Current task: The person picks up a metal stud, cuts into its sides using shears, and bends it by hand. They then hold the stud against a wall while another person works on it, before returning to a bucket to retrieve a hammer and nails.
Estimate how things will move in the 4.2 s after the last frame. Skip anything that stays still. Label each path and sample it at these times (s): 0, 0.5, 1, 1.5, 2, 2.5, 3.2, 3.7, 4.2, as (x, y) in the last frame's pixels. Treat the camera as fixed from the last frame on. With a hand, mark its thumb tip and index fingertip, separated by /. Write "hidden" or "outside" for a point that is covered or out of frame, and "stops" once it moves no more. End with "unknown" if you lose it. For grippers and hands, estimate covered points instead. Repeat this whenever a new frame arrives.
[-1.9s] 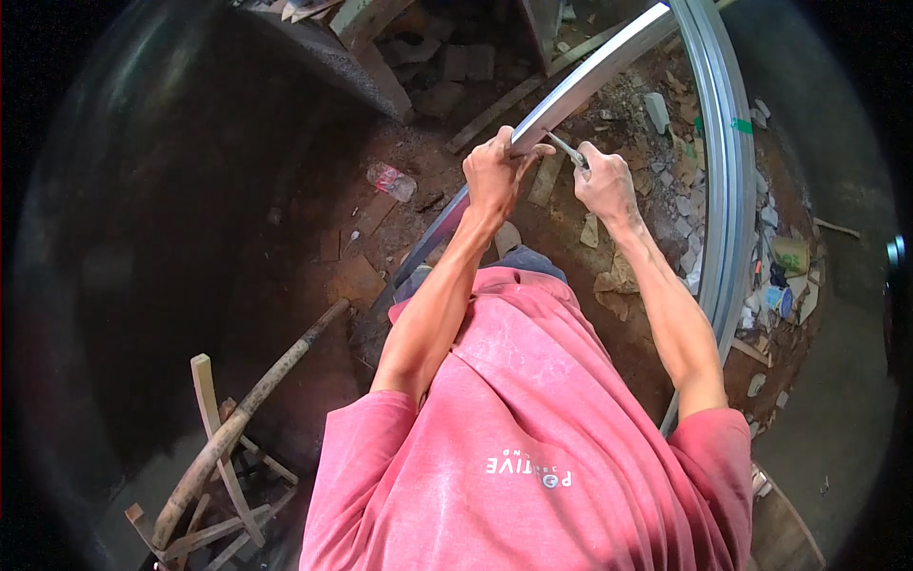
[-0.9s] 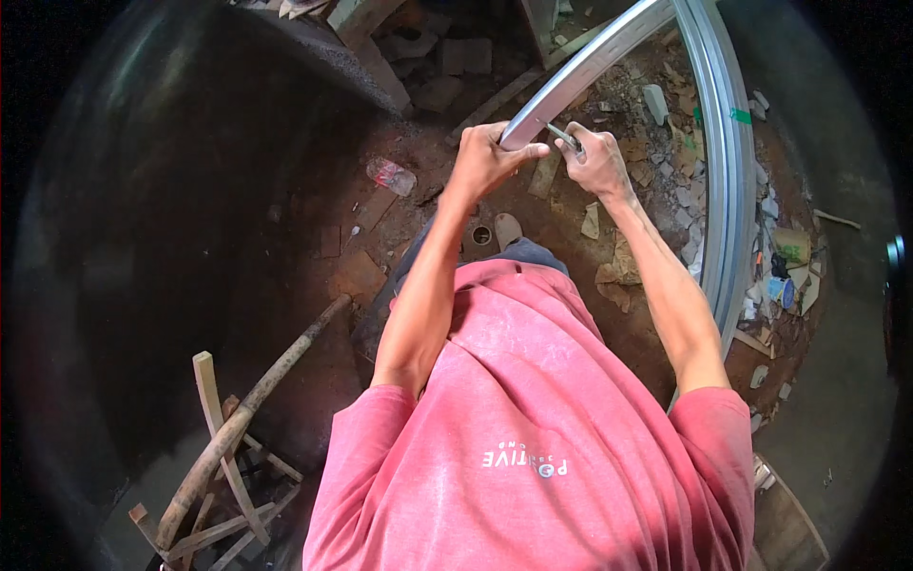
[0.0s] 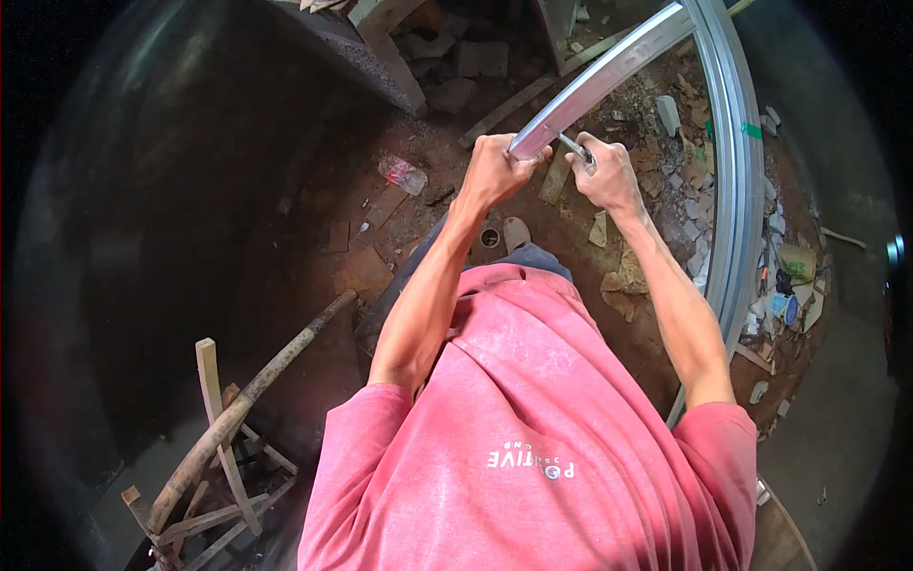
long silver metal stud: (539, 133) (540, 135) (538, 130) (535, 119) (531, 121) (524, 118) (575, 166) (498, 37) outside
metal shears: (579, 151) (579, 151) (578, 142) (579, 135) (574, 140) (566, 137) (619, 190) (730, 196) (676, 172)
left hand: (545, 151)/(534, 152) (547, 151)/(527, 157) (550, 156)/(527, 151) (537, 131)/(526, 129) (527, 136)/(519, 136) (520, 131)/(502, 129) (561, 180)/(551, 169) (504, 58)/(492, 56) unknown
right hand: (571, 154)/(579, 149) (560, 148)/(580, 151) (570, 137)/(585, 145) (573, 132)/(589, 141) (559, 137)/(585, 152) (561, 142)/(588, 153) (625, 199)/(636, 199) (720, 202)/(720, 213) (668, 163)/(652, 162)

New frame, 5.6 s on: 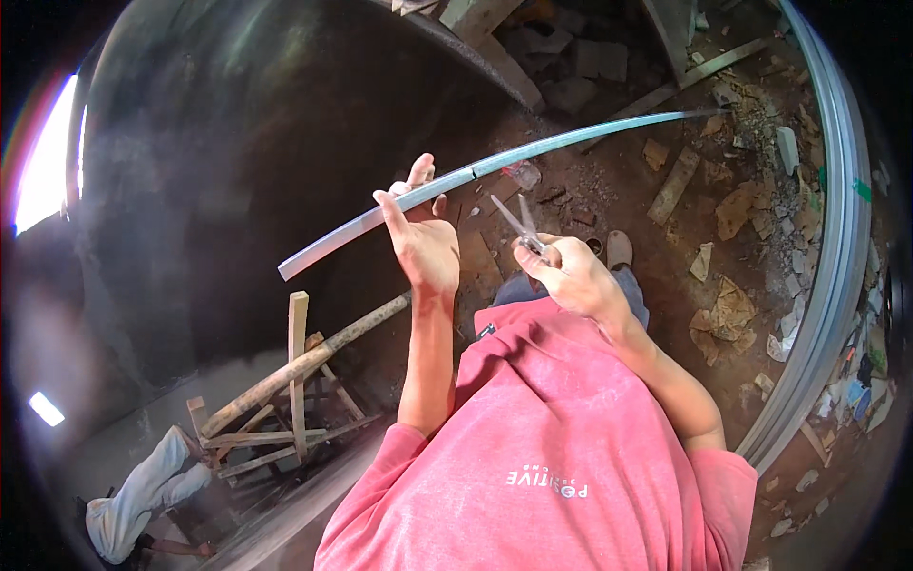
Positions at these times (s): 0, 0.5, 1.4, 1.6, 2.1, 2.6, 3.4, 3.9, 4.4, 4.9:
long silver metal stud: (464, 176) (480, 194) (515, 241) (518, 247) (503, 259) (510, 269) (523, 284) (531, 287) (541, 292) (523, 275)
metal shears: (531, 240) (534, 242) (561, 284) (566, 288) (563, 292) (550, 301) (563, 315) (577, 315) (589, 322) (573, 307)
left hand: (374, 194)/(412, 184) (405, 216)/(431, 208) (480, 273)/(469, 259) (487, 275)/(477, 262) (399, 278)/(447, 289) (447, 288)/(453, 312) (462, 322)/(466, 333) (483, 332)/(479, 339) (497, 344)/(492, 345) (464, 300)/(465, 322)
right hand: (520, 246)/(542, 270) (522, 248)/(551, 274) (533, 302)/(557, 307) (533, 311)/(555, 302) (550, 309)/(563, 308) (526, 323)/(554, 336) (540, 332)/(567, 347) (559, 325)/(586, 348) (563, 356)/(598, 360) (551, 309)/(575, 339)

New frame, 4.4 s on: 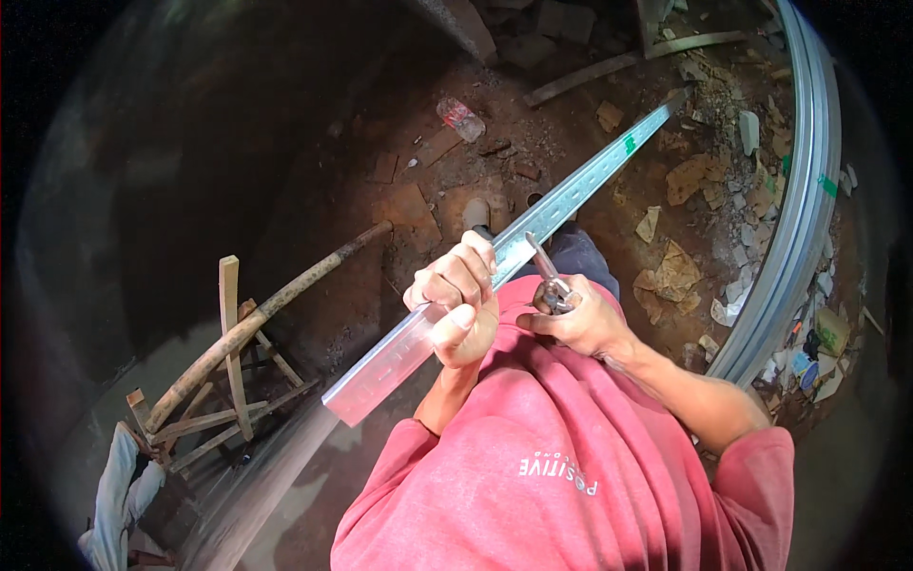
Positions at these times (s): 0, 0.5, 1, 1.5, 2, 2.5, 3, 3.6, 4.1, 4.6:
long silver metal stud: (511, 248) (487, 229) (487, 248) (495, 250) (509, 172) (416, 87) (421, 144) (436, 183) (449, 188) (467, 220)
metal shears: (551, 281) (534, 265) (541, 269) (555, 281) (565, 221) (578, 195) (488, 132) (535, 161) (515, 241) (510, 241)
left hand: (462, 309)/(453, 309) (419, 258)/(419, 282) (424, 279)/(430, 298) (427, 305)/(427, 307) (348, 149)/(420, 164) (185, 157)/(259, 128) (283, 168)/(316, 186) (329, 218)/(343, 236) (349, 232)/(371, 235) (401, 243)/(388, 270)
right hand: (523, 317)/(560, 322) (510, 266)/(535, 298) (521, 276)/(552, 307) (541, 336)/(568, 317) (561, 226)/(539, 259) (562, 199)/(534, 206) (470, 134)/(493, 102) (511, 194)/(525, 168) (497, 253)/(508, 263) (490, 252)/(518, 269)

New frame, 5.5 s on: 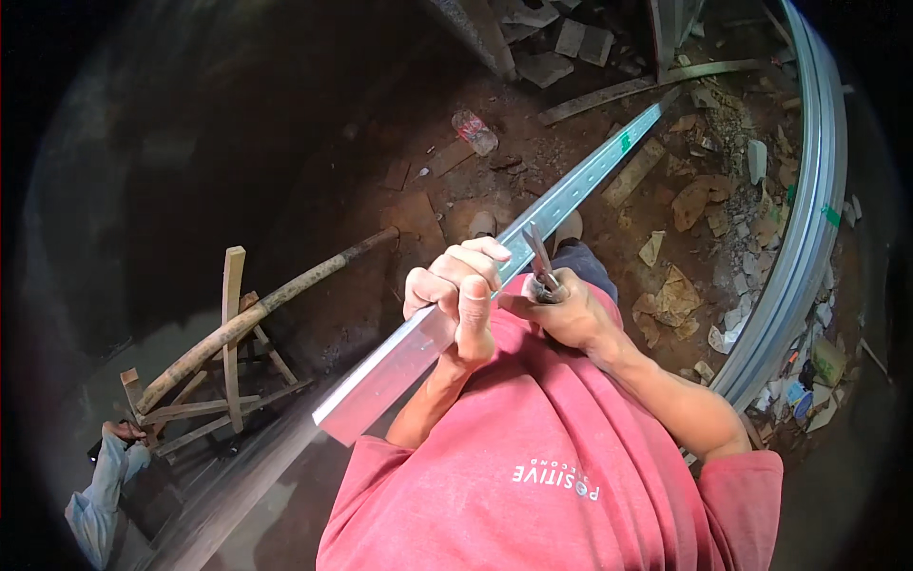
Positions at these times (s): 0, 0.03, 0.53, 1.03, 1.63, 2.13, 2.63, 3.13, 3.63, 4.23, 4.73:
long silver metal stud: (511, 248) (511, 248) (501, 239) (461, 162) (503, 193) (494, 152) (528, 195) (550, 123) outside (707, 94) (680, 162)
metal shears: (544, 271) (544, 271) (542, 267) (610, 196) (551, 180) (594, 126) (576, 189) (618, 113) hidden (755, 179) (735, 209)
left hand: (473, 273)/(450, 296) (477, 276)/(453, 299) (466, 377)/(408, 247) (277, 222)/(359, 222) (375, 98)/(397, 159) (273, 247)/(372, 217) (511, 32)/(518, 73) outside unknown
right hand: (502, 302)/(536, 311) (503, 304)/(537, 312) (508, 300)/(537, 306) (572, 208)/(575, 211) (529, 194)/(546, 159) (555, 133)/(582, 108) (551, 190)/(559, 152) (575, 130)/(606, 99) unknown

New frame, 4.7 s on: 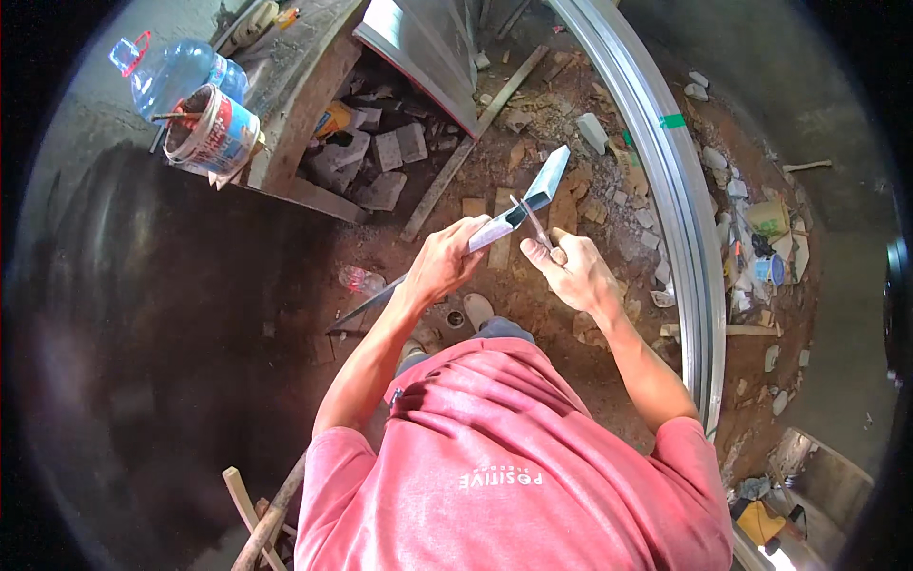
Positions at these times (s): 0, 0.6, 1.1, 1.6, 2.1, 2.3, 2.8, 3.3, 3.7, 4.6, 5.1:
long silver metal stud: (482, 236) (449, 267) (466, 286) (467, 294) (448, 286) (447, 290) (452, 302) (450, 303) (442, 305) (437, 302) (434, 255)
metal shears: (544, 237) (561, 243) (579, 269) (585, 272) (606, 263) (574, 266) (574, 278) (575, 277) (572, 277) (563, 284) (614, 291)
left hand: (483, 242)/(486, 216) (498, 255)/(504, 221) (519, 278)/(527, 248) (528, 287)/(536, 257) (534, 265)/(512, 264) (531, 266)/(506, 266) (538, 285)/(510, 279) (537, 287)/(507, 280) (531, 290)/(502, 282) (523, 281)/(486, 279) (503, 256)/(483, 246)
right hand: (525, 241)/(557, 262) (535, 244)/(567, 262) (554, 277)/(583, 284) (569, 284)/(586, 286) (584, 260)/(597, 262) (564, 273)/(580, 265) (567, 281)/(583, 275) (573, 278)/(585, 279) (565, 276)/(578, 279) (543, 287)/(555, 257) (594, 295)/(589, 290)

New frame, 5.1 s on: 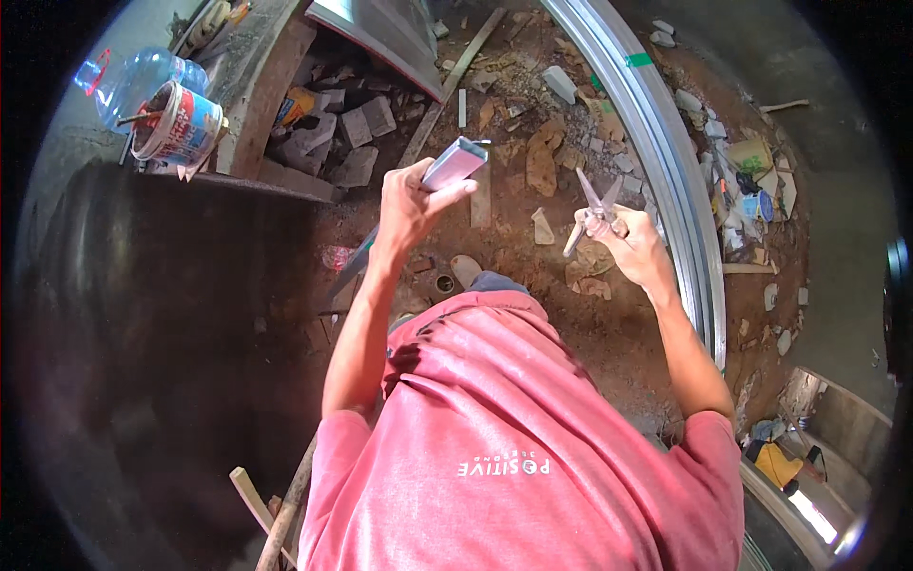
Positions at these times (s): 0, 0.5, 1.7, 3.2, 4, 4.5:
long silver metal stud: (407, 200) (413, 241) (408, 247) (450, 159) (463, 149) (305, 96)
metal shears: (601, 213) (549, 204) (529, 194) (544, 141) (546, 138) (585, 131)
left hand: (477, 190)/(456, 186) (505, 219)/(477, 208) (489, 226)/(464, 211) (486, 139)/(468, 154) (484, 142)/(464, 155) (300, 106)/(289, 118)
right hand: (580, 218)/(574, 217) (541, 210)/(547, 194) (524, 198)/(524, 182) (535, 155)/(541, 102) (553, 132)/(557, 121) (539, 144)/(543, 155)

